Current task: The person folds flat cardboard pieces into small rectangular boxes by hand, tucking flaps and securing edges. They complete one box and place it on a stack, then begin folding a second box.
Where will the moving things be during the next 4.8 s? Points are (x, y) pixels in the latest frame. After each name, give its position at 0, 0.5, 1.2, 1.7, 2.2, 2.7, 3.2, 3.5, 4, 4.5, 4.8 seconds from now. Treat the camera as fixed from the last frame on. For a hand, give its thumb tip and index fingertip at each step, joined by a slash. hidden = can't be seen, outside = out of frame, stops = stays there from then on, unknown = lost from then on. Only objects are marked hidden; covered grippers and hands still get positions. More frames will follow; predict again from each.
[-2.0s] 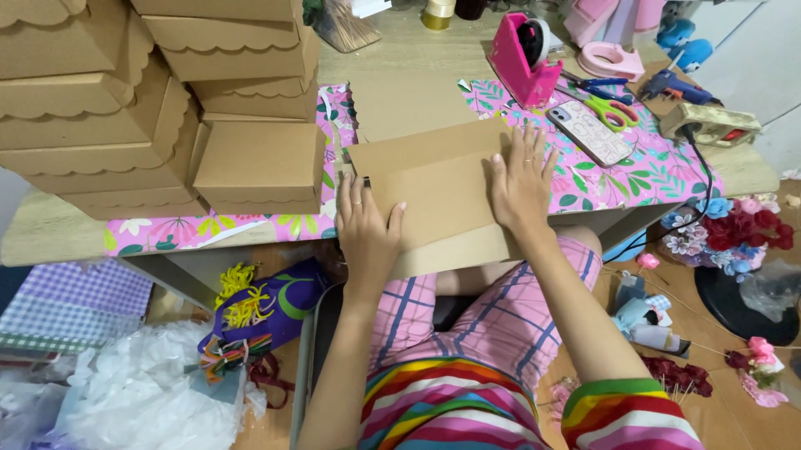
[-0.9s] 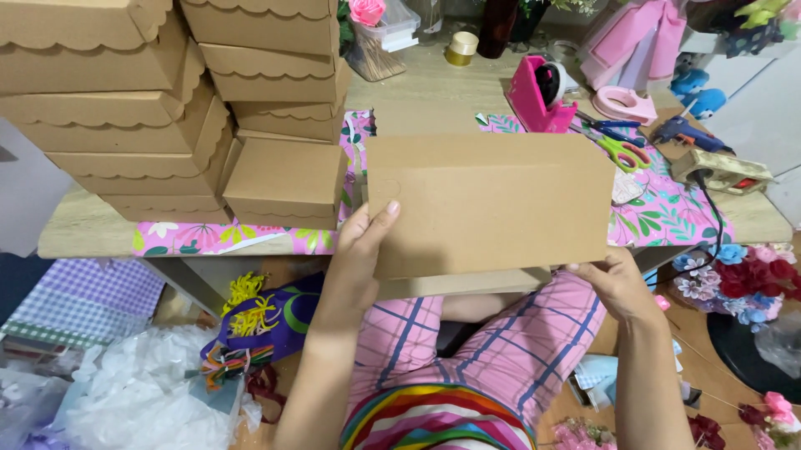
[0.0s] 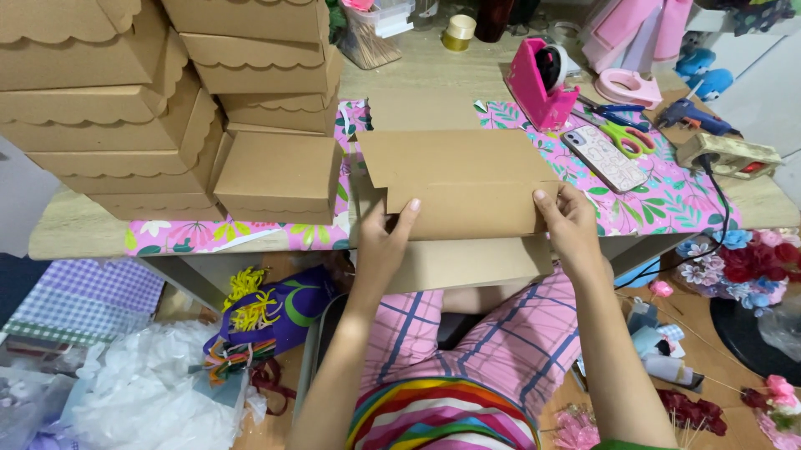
scalloped brown cardboard box blank: (459, 185) (463, 190) (442, 195) (446, 196) (441, 195) (444, 200) (469, 200) (498, 214) (482, 204) (490, 205) (512, 211)
left hand: (420, 200)/(411, 184) (407, 205)/(375, 174) (395, 227)/(365, 185) (393, 235)/(375, 185) (386, 239)/(372, 185) (389, 238)/(374, 188) (422, 240)/(397, 182) (461, 305)/(452, 258) (438, 228)/(427, 220) (454, 253)/(442, 222) (456, 273)/(448, 231)
right hand: (539, 190)/(535, 188) (533, 213)/(545, 184) (476, 209)/(487, 175) (395, 218)/(410, 176) (455, 206)/(469, 171) (533, 204)/(546, 182) (532, 253)/(547, 227) (599, 246)/(609, 240) (538, 251)/(553, 216) (551, 239)/(557, 224) (586, 257)/(644, 200)

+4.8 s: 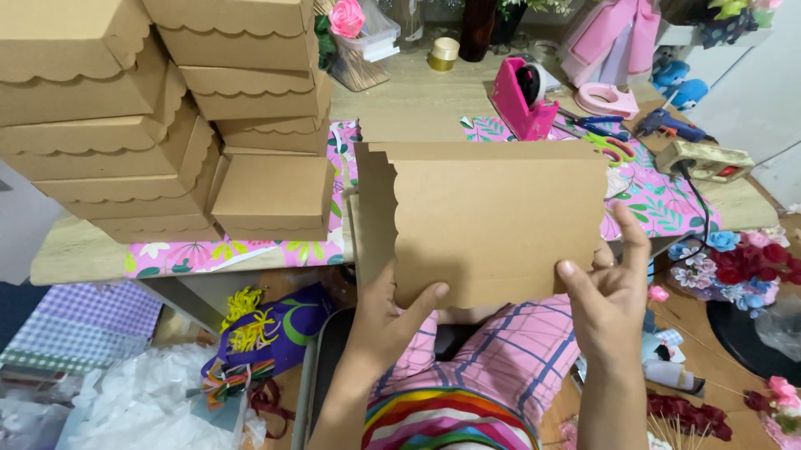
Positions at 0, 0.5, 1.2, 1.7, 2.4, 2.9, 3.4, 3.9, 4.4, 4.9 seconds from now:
scalloped brown cardboard box blank: (494, 222) (496, 233) (476, 245) (457, 243) (439, 242) (425, 239) (428, 241) (356, 139) (427, 227) (390, 226)
left hand: (442, 284)/(434, 245) (436, 295)/(431, 291) (464, 311)/(420, 287) (431, 294)/(404, 284) (450, 308)/(457, 306) (429, 307)/(439, 306) (431, 311)/(438, 311) (218, 244)/(221, 252) (307, 263)/(289, 237) (257, 278)/(220, 256)
right hand: (567, 265)/(619, 208) (532, 315)/(587, 228) (550, 312)/(560, 267) (555, 311)/(531, 289) (493, 330)/(472, 301) (485, 318)/(457, 290) (525, 317)/(501, 287) (543, 300)/(539, 265) (474, 322)/(462, 283) (495, 305)/(468, 276)

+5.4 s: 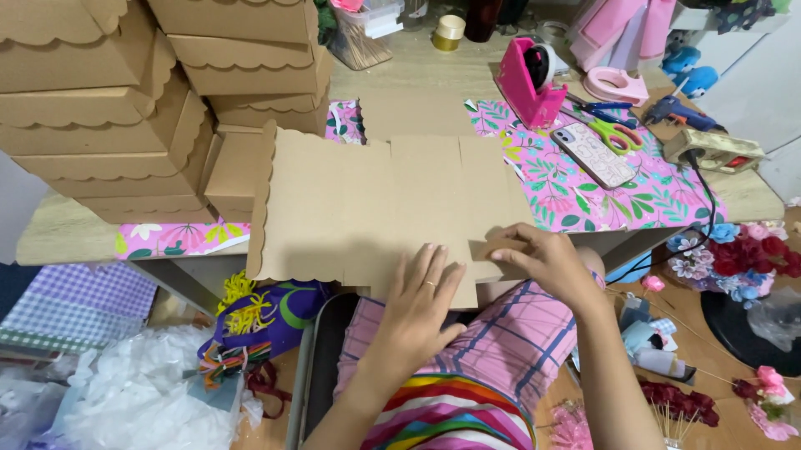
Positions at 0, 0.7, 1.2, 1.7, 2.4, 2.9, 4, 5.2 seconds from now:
scalloped brown cardboard box blank: (394, 212) (397, 206) (391, 204) (397, 204) (404, 205) (454, 197) (451, 195) (466, 179)
left hand: (464, 326)/(463, 266) (466, 258)/(445, 251) (452, 207)/(430, 180) (396, 192)/(407, 167) (403, 311)/(402, 240) (440, 290)/(434, 230) (396, 265)/(380, 222) (402, 224)/(402, 188)
right hand: (493, 254)/(494, 246) (460, 205)/(464, 180) (492, 203)/(481, 178) (404, 208)/(418, 180) (414, 210)/(433, 212) (466, 225)/(467, 217) (409, 192)/(408, 177) (448, 201)/(451, 179)

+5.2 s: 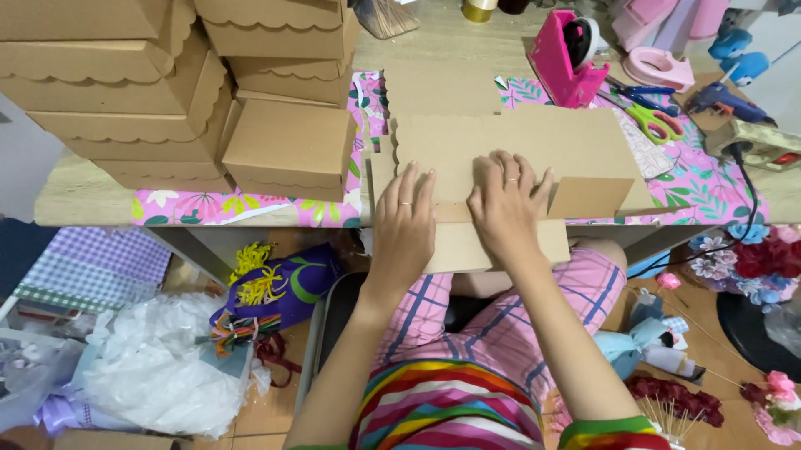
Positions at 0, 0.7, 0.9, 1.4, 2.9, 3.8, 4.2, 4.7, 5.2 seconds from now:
scalloped brown cardboard box blank: (501, 166) (504, 169) (505, 172) (505, 177) (510, 163) (501, 188) (497, 188) (499, 189) (518, 205)
left hand: (430, 210)/(433, 172) (425, 259)/(418, 203) (427, 250)/(420, 211) (421, 204)/(423, 189) (505, 231)/(492, 227) (521, 284)/(522, 287) (524, 296)/(521, 267) (520, 288)/(530, 272) (533, 293)/(527, 280)
right hand: (478, 189)/(483, 165) (412, 185)/(416, 160) (420, 190)/(419, 166) (417, 250)/(430, 203) (556, 329)/(569, 308) (557, 305)/(554, 272) (539, 312)/(527, 290) (543, 313)/(532, 280) (522, 321)/(540, 296)

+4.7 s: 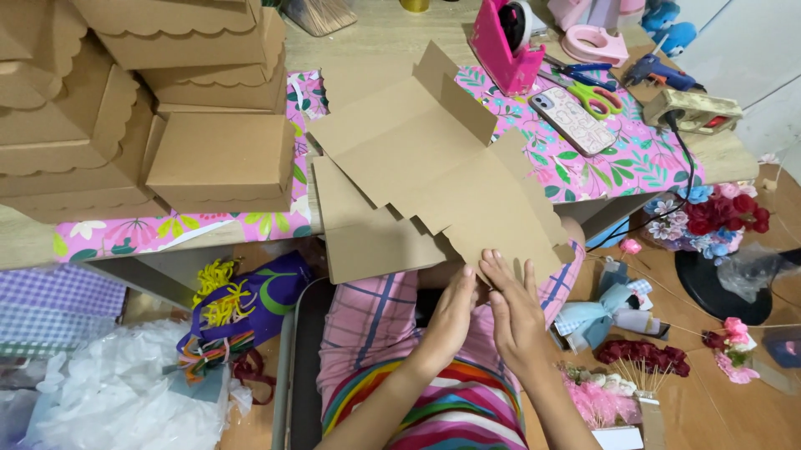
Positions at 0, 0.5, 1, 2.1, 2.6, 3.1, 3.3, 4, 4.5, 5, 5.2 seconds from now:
scalloped brown cardboard box blank: (441, 175) (461, 189) (451, 194) (432, 195) (434, 188) (429, 204) (435, 200) (542, 223) (523, 206) (532, 215) (491, 208)
left hand: (470, 271)/(482, 253) (484, 274)/(478, 262) (473, 277)/(467, 267) (507, 330)/(462, 258) (458, 297)/(437, 247) (448, 275)/(453, 247) (432, 269)/(443, 286) (508, 316)/(506, 265) (498, 287)/(507, 263) (480, 277)/(503, 241) (435, 241)/(454, 241)
right hand: (494, 292)/(482, 262) (477, 303)/(492, 276) (480, 309)/(468, 276) (485, 270)/(469, 239) (477, 265)/(478, 250) (455, 285)/(463, 259) (447, 284)/(450, 258) (557, 310)/(542, 264) (517, 291)/(542, 254) (475, 291)/(483, 254) (461, 291)/(450, 253)

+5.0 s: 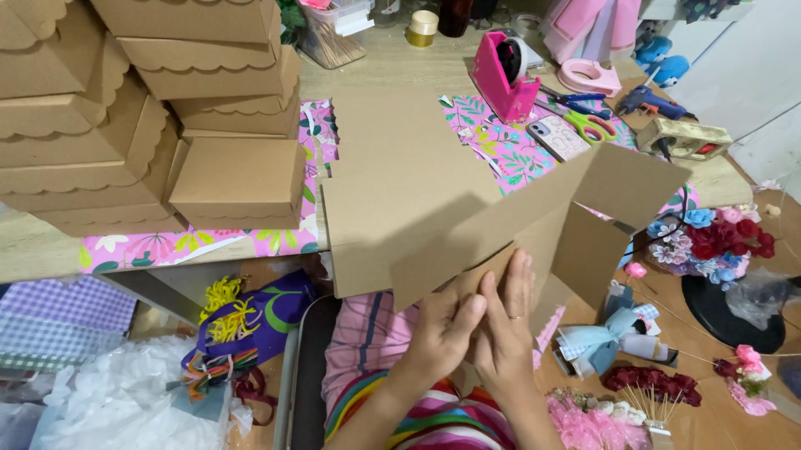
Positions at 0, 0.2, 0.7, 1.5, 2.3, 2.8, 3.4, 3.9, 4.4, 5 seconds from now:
scalloped brown cardboard box blank: (532, 238) (494, 231) (553, 254) (552, 273) (505, 290) (490, 286) (493, 283) (486, 284) stops
left hand: (483, 295)/(505, 261) (441, 261)/(459, 262) (493, 282)/(487, 252) (514, 309)/(529, 276) (462, 305)/(447, 253) (484, 313)/(419, 231) (441, 294)/(410, 243) (449, 297)/(395, 240) (434, 282)/(398, 227) (415, 279)/(401, 232)
right hand: (480, 310)/(486, 275) (466, 310)/(455, 273) (455, 381)/(533, 297) (541, 303)/(556, 280) (493, 315)/(481, 304) (543, 253)/(546, 255) (566, 243)/(579, 221) (564, 253)/(564, 230) (568, 238)/(555, 223) (565, 220)/(548, 213)

